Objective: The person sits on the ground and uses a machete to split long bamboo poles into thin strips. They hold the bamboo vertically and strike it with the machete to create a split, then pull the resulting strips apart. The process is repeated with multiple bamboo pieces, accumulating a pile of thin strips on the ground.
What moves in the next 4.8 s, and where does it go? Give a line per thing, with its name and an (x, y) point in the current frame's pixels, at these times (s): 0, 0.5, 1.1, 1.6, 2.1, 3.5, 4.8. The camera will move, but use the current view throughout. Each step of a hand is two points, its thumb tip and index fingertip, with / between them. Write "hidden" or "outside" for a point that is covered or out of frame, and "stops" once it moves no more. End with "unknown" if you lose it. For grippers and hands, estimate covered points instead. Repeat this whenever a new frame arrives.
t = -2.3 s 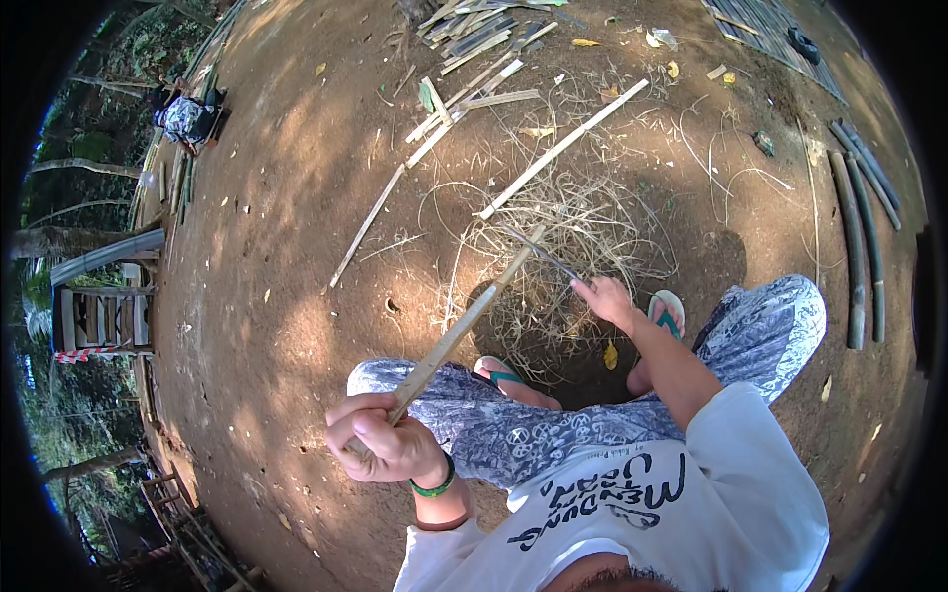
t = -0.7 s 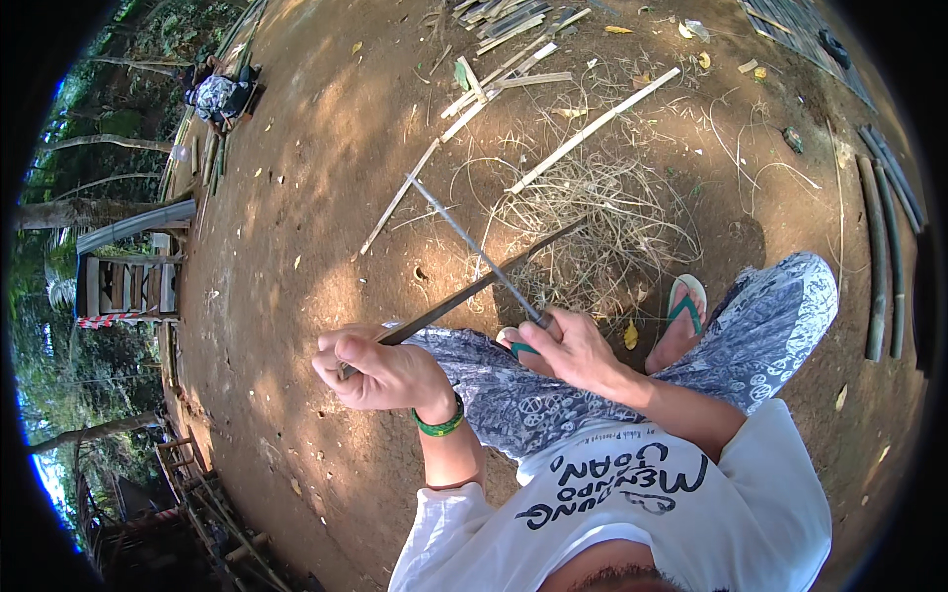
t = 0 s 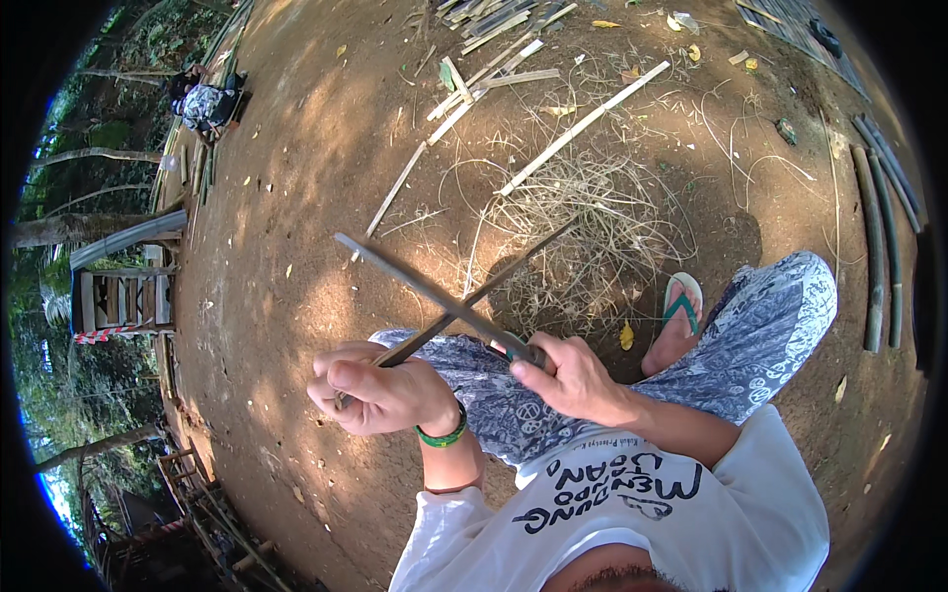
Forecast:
thin bamboo strip: (471, 300) (477, 290) (485, 349) (587, 124) (449, 46) (461, 308) (502, 309)
machete with wooden handle: (452, 306) (533, 244) (564, 204) outside (509, 6) (481, 260) (572, 278)
left hand: (317, 374)/(364, 377) (311, 369)/(354, 376) (395, 550)/(379, 466) (549, 384)/(541, 338) (349, 41)/(276, 41) (233, 401)/(319, 372) (297, 474)/(363, 426)
right hand: (519, 362)/(539, 361) (561, 289)/(582, 311) (559, 237)/(558, 255) (607, 29)/(608, 26) (529, 117)/(541, 105) (535, 343)/(550, 326) (588, 328)/(602, 333)

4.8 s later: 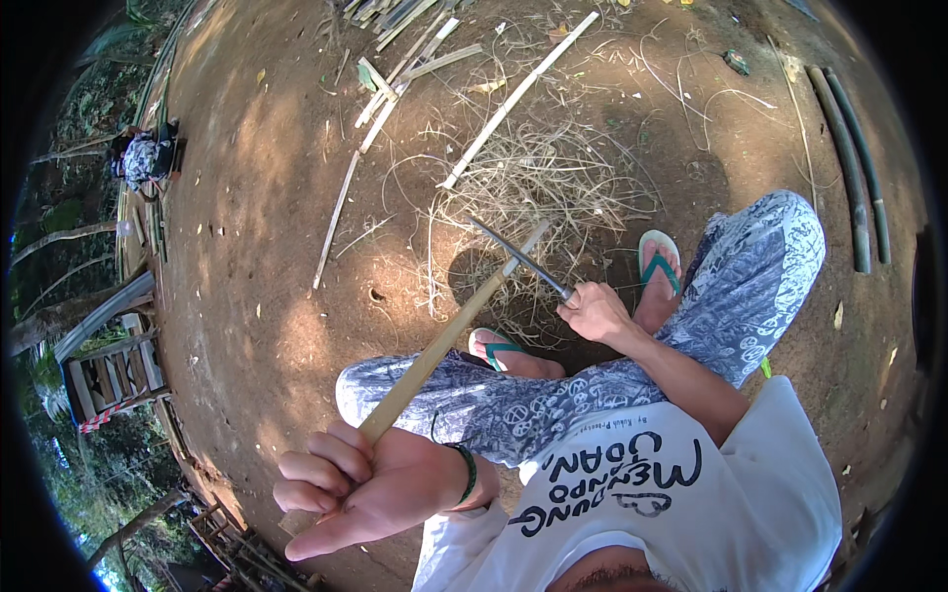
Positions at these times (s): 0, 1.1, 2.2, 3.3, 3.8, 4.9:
thin bamboo strip: (441, 346) (414, 357) (412, 374) (414, 375) (407, 367) (386, 348)
machete with wooden handle: (530, 265) (541, 262) (559, 265) (514, 273) (531, 265) (538, 276)
left hand: (288, 557)/(334, 499) (276, 556)/(322, 497) (288, 578)/(329, 516) (292, 563)/(321, 507) (271, 546)/(305, 490) (223, 496)/(262, 451)
right hand: (558, 314)/(575, 314) (577, 297)/(578, 293) (574, 291)/(582, 287) (541, 319)/(557, 318) (558, 308)/(564, 311) (557, 310)/(564, 314)

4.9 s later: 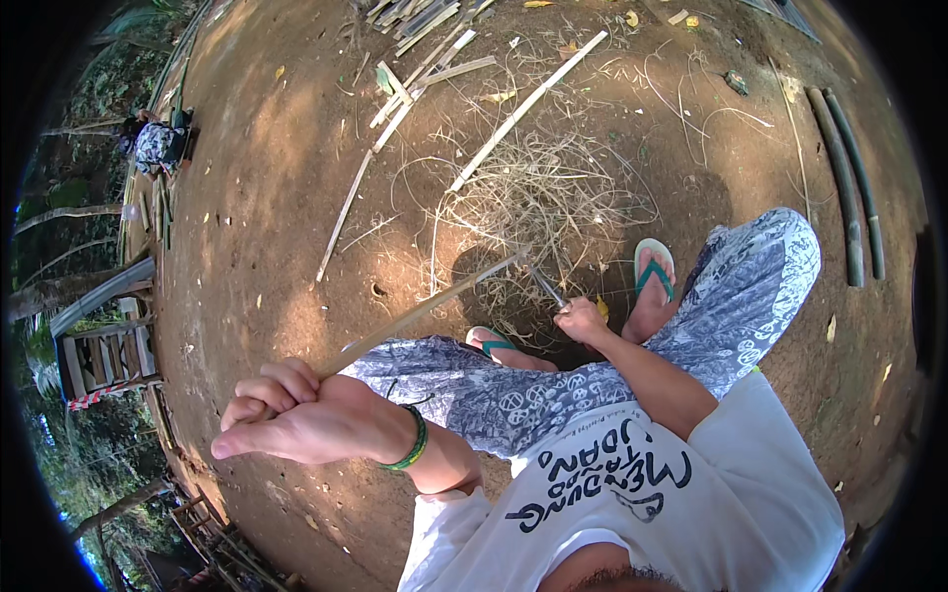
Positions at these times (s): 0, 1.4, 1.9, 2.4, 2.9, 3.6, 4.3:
thin bamboo strip: (400, 321) (368, 325) (370, 328) (373, 331) (372, 328) (381, 331) (382, 322)
machete with wooden handle: (542, 281) (420, 281) (481, 271) (511, 269) (538, 257) (529, 258) (490, 263)
left hand: (212, 459)/(260, 416) (220, 437)/(245, 373) (226, 456)/(251, 393) (229, 451)/(255, 389) (227, 450)/(260, 390) (220, 444)/(261, 405) (219, 443)/(257, 394)
right hand: (558, 316)/(565, 320) (473, 339)/(483, 335) (527, 318)/(539, 318) (554, 306)/(559, 304) (568, 297)/(574, 293) (547, 289)/(549, 289) (533, 313)/(542, 310)

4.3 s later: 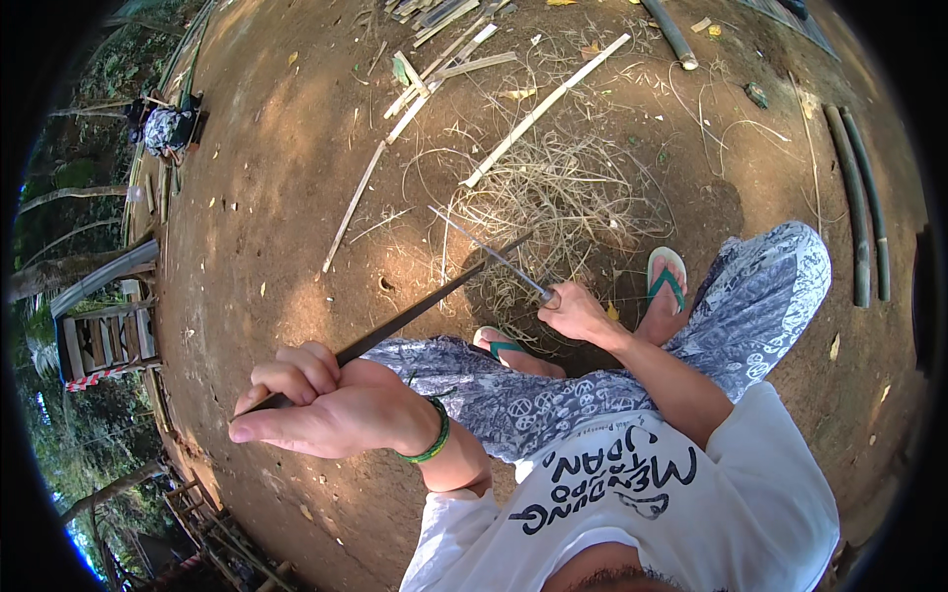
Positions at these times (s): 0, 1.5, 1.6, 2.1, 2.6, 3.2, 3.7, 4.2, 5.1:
thin bamboo strip: (403, 318) (403, 312) (398, 316) (400, 313) (399, 350) (430, 230) (482, 201) (476, 152) (481, 238)
machete with wooden handle: (504, 260) (537, 249) (524, 250) (563, 253) (563, 247) (581, 129) (627, 28) outside (484, 103)
left hand: (226, 440)/(267, 388) (232, 434)/(269, 382) (231, 435)/(268, 384) (228, 427)/(266, 378) (219, 512)/(244, 468) (256, 474)/(272, 465) (337, 456)/(332, 447) (479, 351)/(436, 301) (499, 352)/(503, 306)
right hand: (545, 313)/(553, 310) (569, 292)/(578, 290) (561, 291)/(569, 287) (587, 285)/(589, 279) (593, 279)/(588, 281) (549, 144)/(532, 154) (571, 40)/(568, 45) (492, 56)/(488, 76) (591, 118)/(598, 115)

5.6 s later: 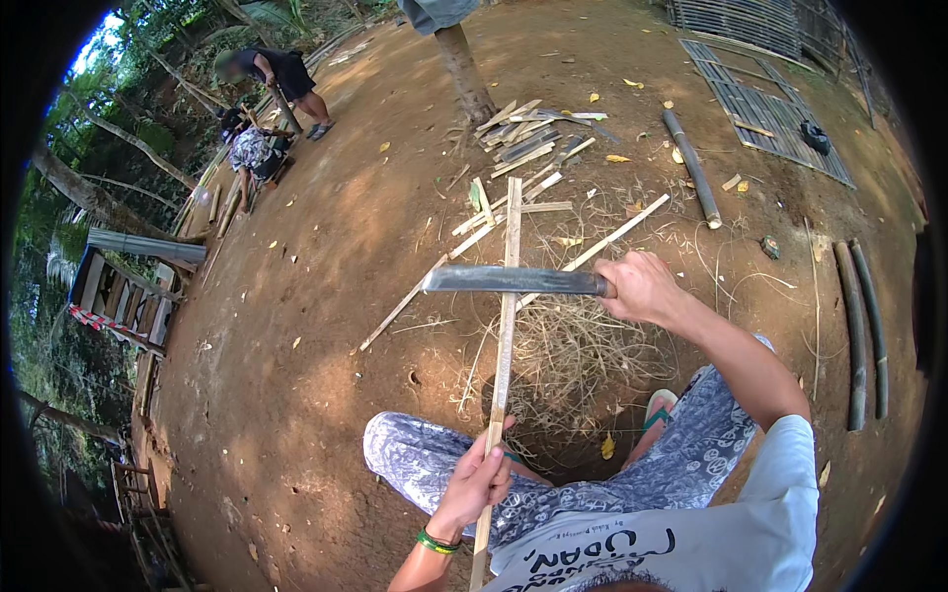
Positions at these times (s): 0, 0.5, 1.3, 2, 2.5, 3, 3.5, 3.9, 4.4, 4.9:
thin bamboo strip: (504, 363) (518, 378) (519, 376) (506, 379) (516, 344) (512, 354) (518, 361) (522, 337) (528, 382) (566, 359)
machete with wooden handle: (536, 281) (614, 201) (580, 254) (594, 222) (521, 362) (524, 325) (542, 275) (518, 360) (569, 203) (587, 184)
left hand: (498, 448)/(509, 422) (511, 449)/(525, 427) (503, 442)/(522, 421) (492, 418)/(509, 394) (503, 382)/(519, 361) (497, 396)/(516, 370) (503, 411)/(523, 386) (503, 399)/(521, 378) (504, 451)/(523, 427) (539, 421)/(547, 394)
right hand: (611, 295)/(611, 286) (654, 241)/(669, 242) (641, 264)/(642, 258) (643, 256)/(654, 253) (594, 353)/(600, 340) (600, 314)/(602, 306) (609, 294)/(620, 290) (597, 339)/(593, 326) (606, 259)/(616, 255) (589, 266)/(588, 255)

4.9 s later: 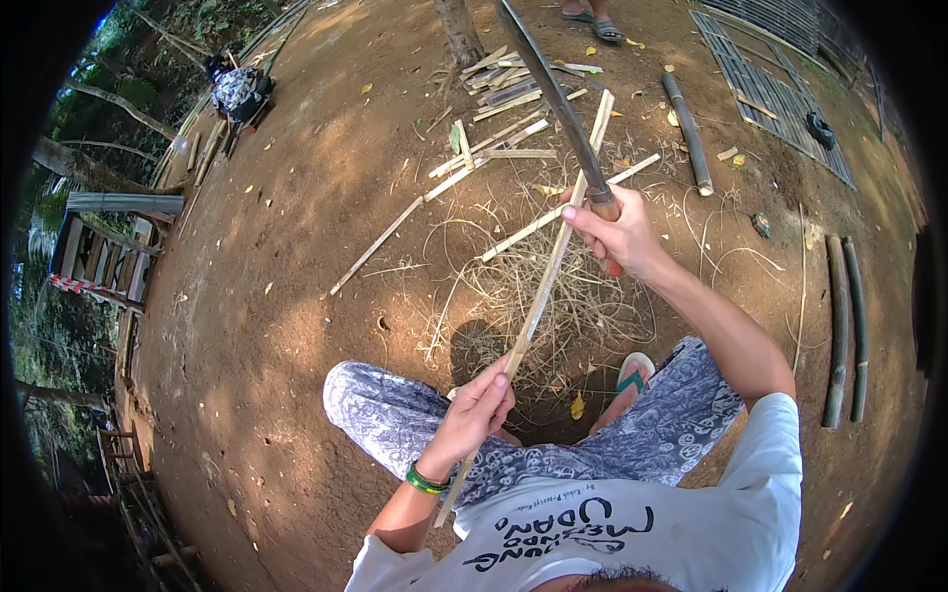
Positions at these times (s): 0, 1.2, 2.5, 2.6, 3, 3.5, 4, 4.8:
thin bamboo strip: (535, 314) (506, 299) (509, 307) (519, 307) (520, 297) (467, 282) (360, 240) (422, 191)
machete with wooden handle: (570, 126) (523, 154) (595, 112) (603, 107) (629, 105) (554, 128) (527, 153) (558, 160)
left hand: (504, 379)/(514, 350) (497, 374)/(491, 352) (486, 391)/(497, 373) (487, 398)/(494, 378) (488, 402)/(484, 381) (460, 336)/(470, 322) (324, 223)/(340, 194) (360, 203)/(372, 194)
right hand: (566, 214)/(566, 203) (536, 255)/(537, 234) (571, 185)/(581, 175) (577, 180)/(587, 171) (588, 174)/(598, 160) (555, 220)/(560, 198) (547, 242)/(556, 234) (573, 239)/(579, 224)

